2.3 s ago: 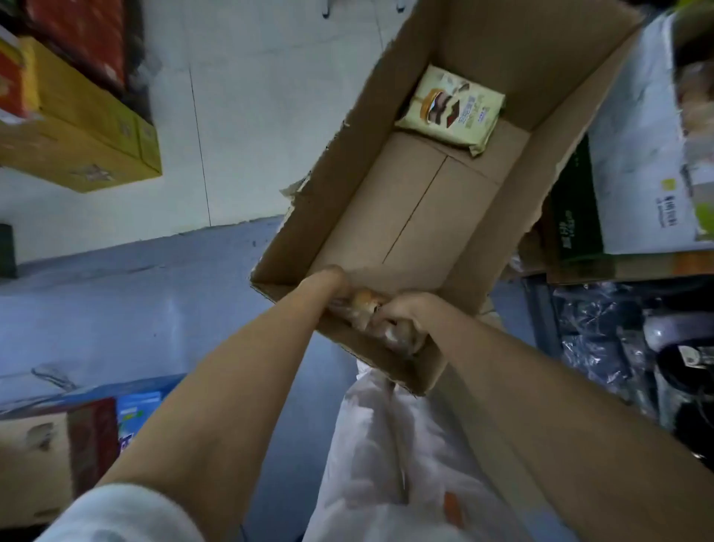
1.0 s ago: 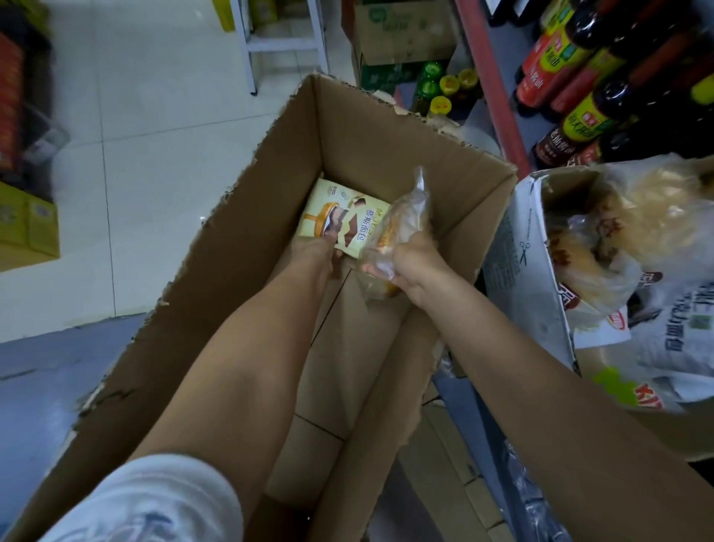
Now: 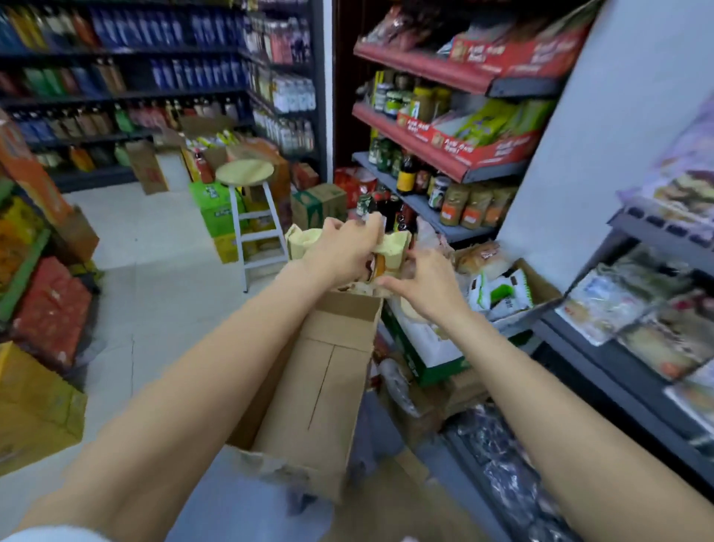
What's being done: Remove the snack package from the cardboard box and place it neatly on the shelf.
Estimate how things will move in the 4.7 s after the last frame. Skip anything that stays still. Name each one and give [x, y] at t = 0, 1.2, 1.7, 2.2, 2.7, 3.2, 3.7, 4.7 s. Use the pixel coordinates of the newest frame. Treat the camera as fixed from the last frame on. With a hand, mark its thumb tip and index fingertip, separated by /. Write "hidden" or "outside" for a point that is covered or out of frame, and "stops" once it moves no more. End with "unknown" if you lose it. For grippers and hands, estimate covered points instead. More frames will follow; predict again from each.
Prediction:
yellow mousse snack package: [346, 246] hidden outside outside outside outside outside outside
bread in clear bag: [424, 268] hidden hidden outside outside outside outside outside

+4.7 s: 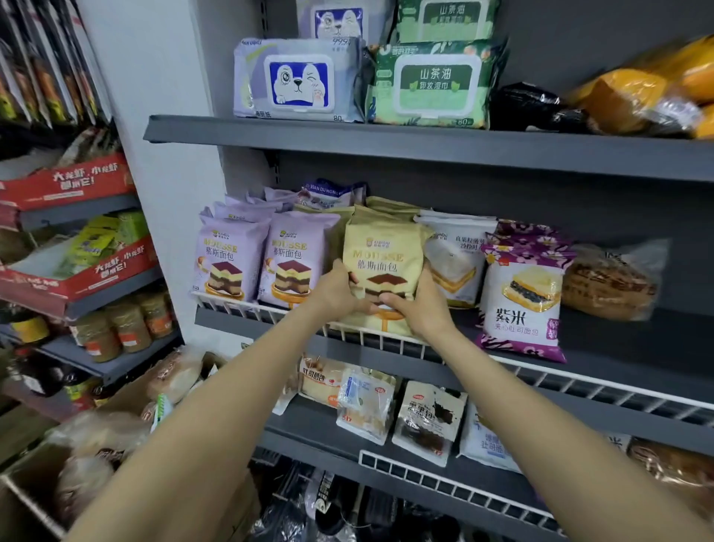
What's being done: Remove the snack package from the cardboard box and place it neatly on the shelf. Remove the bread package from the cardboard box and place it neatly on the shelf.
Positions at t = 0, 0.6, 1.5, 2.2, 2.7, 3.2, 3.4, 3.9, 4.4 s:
round bread in clear bag with red lettering: [100, 434] [100, 434] [101, 422] [77, 400] [87, 454] [354, 431] [565, 366] [676, 301] [711, 302]
round bread in clear bag with red lettering: [173, 374] [173, 374] [159, 373] [121, 358] [164, 357] [407, 291] [566, 248] [644, 292] [675, 292]
left hand: [379, 308]/[353, 278] [292, 304]/[293, 295] [83, 447]/[102, 415] [93, 373]/[91, 365] [102, 365]/[93, 374] [331, 307]/[322, 322] [484, 257]/[476, 279] [578, 234]/[562, 252] [608, 232]/[586, 242]
right hand: [381, 298]/[404, 260] [329, 296]/[319, 274] [140, 387]/[161, 358] [126, 348]/[109, 344] [160, 362]/[157, 326] [414, 329]/[420, 308] [599, 282]/[601, 264] [648, 279]/[641, 289] outside

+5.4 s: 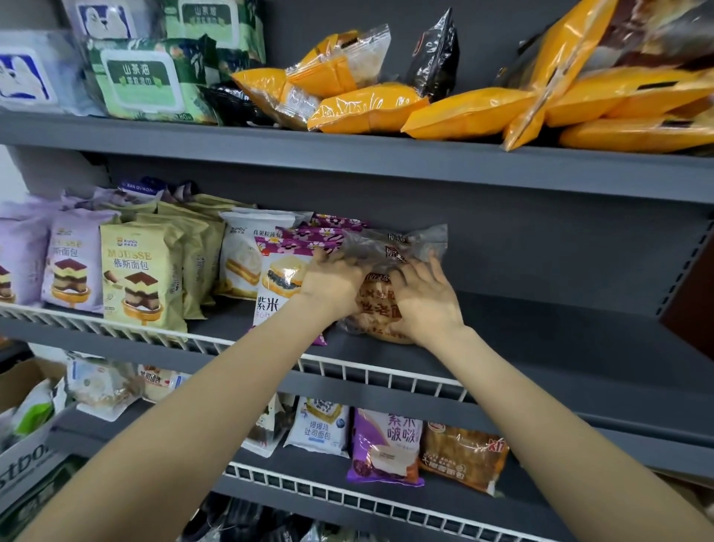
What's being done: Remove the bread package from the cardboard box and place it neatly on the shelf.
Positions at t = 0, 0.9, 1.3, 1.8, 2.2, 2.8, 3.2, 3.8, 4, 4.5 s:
round bread in clear bag with red lettering: [382, 296] hidden hidden hidden hidden [384, 273] stops
round bread in clear bag with red lettering: hidden hidden outside outside outside outside [318, 318] [381, 332] [378, 325] [378, 325]
left hand: [355, 298]/[375, 256] outside outside outside outside outside [256, 308]/[265, 304] [319, 326]/[327, 324] [292, 310]/[298, 302] outside
right hand: [383, 322]/[392, 263] outside outside outside outside outside [311, 331]/[328, 252] [366, 332]/[359, 290] [318, 305]/[312, 268] outside

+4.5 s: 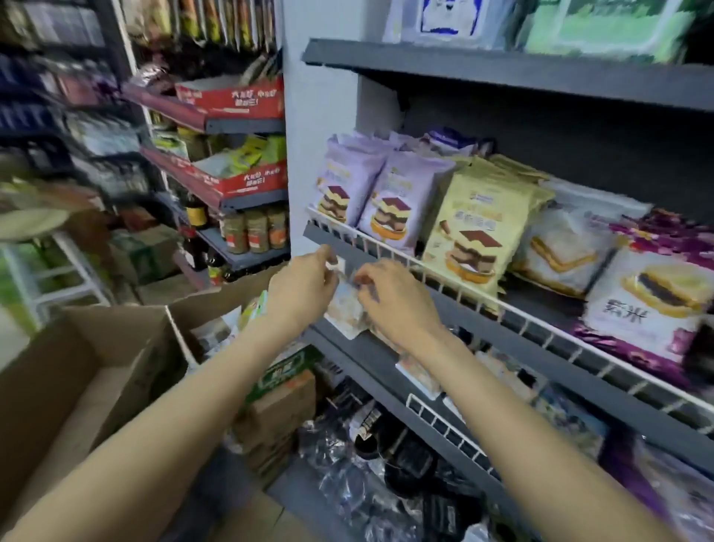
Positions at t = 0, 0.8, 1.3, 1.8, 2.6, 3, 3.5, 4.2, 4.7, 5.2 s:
white and green chocolate bread pack: [257, 304] [257, 304] [255, 291] [178, 287] [262, 401] outside hidden outside outside outside
white and green chocolate bread pack: [286, 300] [286, 300] [278, 277] [239, 260] [418, 310] outside outside outside outside outside
left hand: [333, 267]/[333, 258] [256, 296]/[271, 291] [248, 276]/[249, 277] [198, 237]/[194, 226] [383, 250]/[365, 259] outside unknown
right hand: [363, 280]/[357, 275] [287, 301]/[294, 291] [285, 271]/[289, 275] [263, 244]/[255, 240] [424, 301]/[459, 283] outside unknown

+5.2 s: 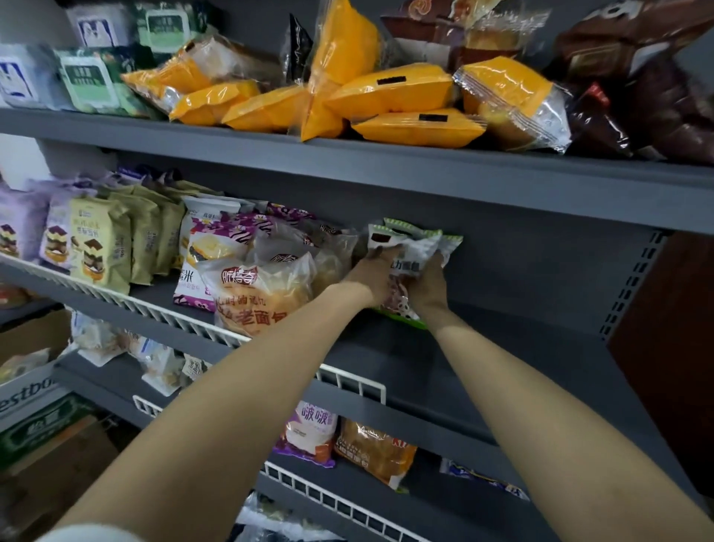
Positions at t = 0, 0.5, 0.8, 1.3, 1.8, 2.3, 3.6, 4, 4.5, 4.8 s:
white and green chocolate bread pack: [399, 277] [401, 272] [391, 278] [374, 278] stops
white and green chocolate bread pack: hidden hidden hidden hidden hidden [22, 359] outside outside outside [1, 330]
white and green chocolate bread pack: [46, 345] [46, 345] [46, 345] [46, 345] [46, 345] [46, 345] outside outside outside outside
left hand: [386, 278]/[395, 241] [392, 279]/[385, 247] [370, 253]/[366, 244] [29, 289]/[37, 292] outside outside outside outside outside outside
right hand: [405, 273]/[435, 250] [426, 289]/[420, 236] [402, 267]/[396, 241] [77, 288]/[73, 291] outside outside/[11, 370] [6, 338]/[13, 334] outside outside [12, 259]/[52, 261]

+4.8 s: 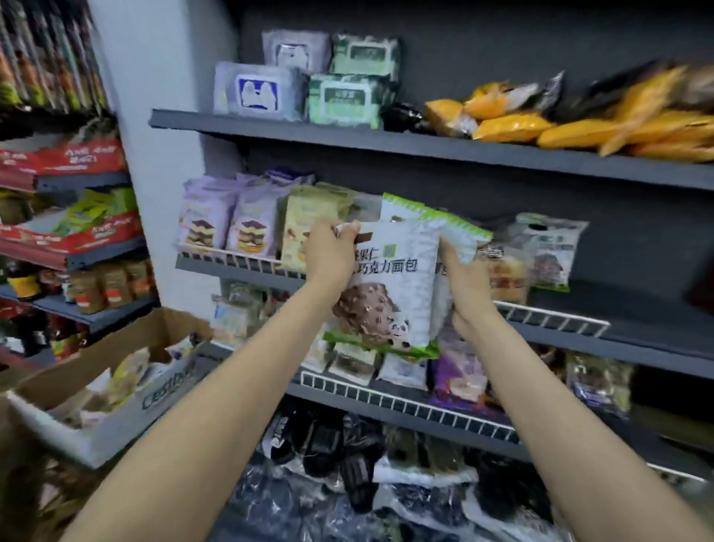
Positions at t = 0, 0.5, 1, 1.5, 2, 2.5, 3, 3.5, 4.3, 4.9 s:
white and green chocolate bread pack: [385, 288] [596, 276] [585, 255] [600, 256] [576, 266] [604, 257] hidden hidden hidden hidden
white and green chocolate bread pack: [444, 246] outside [638, 245] outside outside outside hidden hidden hidden hidden
tan, white and yellow snack pack: [83, 387] [83, 387] [83, 387] [83, 387] [83, 387] [83, 387] [83, 387] [83, 387] [89, 375] [43, 325]
tan, white and yellow snack pack: [133, 375] [133, 375] [133, 375] [133, 375] [133, 375] [133, 375] [133, 375] [133, 375] [143, 371] [129, 325]
left hand: [354, 220]/[349, 233] [569, 214]/[558, 226] [568, 200]/[557, 205] [575, 208]/[565, 213] [554, 258]/[559, 232] [524, 225]/[518, 219] [213, 317]/[216, 322] [83, 370]/[80, 383] [69, 387]/[62, 385] [34, 332]/[10, 328]
right hand: [434, 234]/[432, 237] [652, 228]/[653, 241] [579, 232]/[570, 228] [617, 236]/[606, 232] [570, 261]/[605, 219] [551, 234]/[535, 224] [245, 307]/[243, 316] [126, 370]/[127, 365] [144, 352]/[131, 351] [119, 308]/[127, 306]

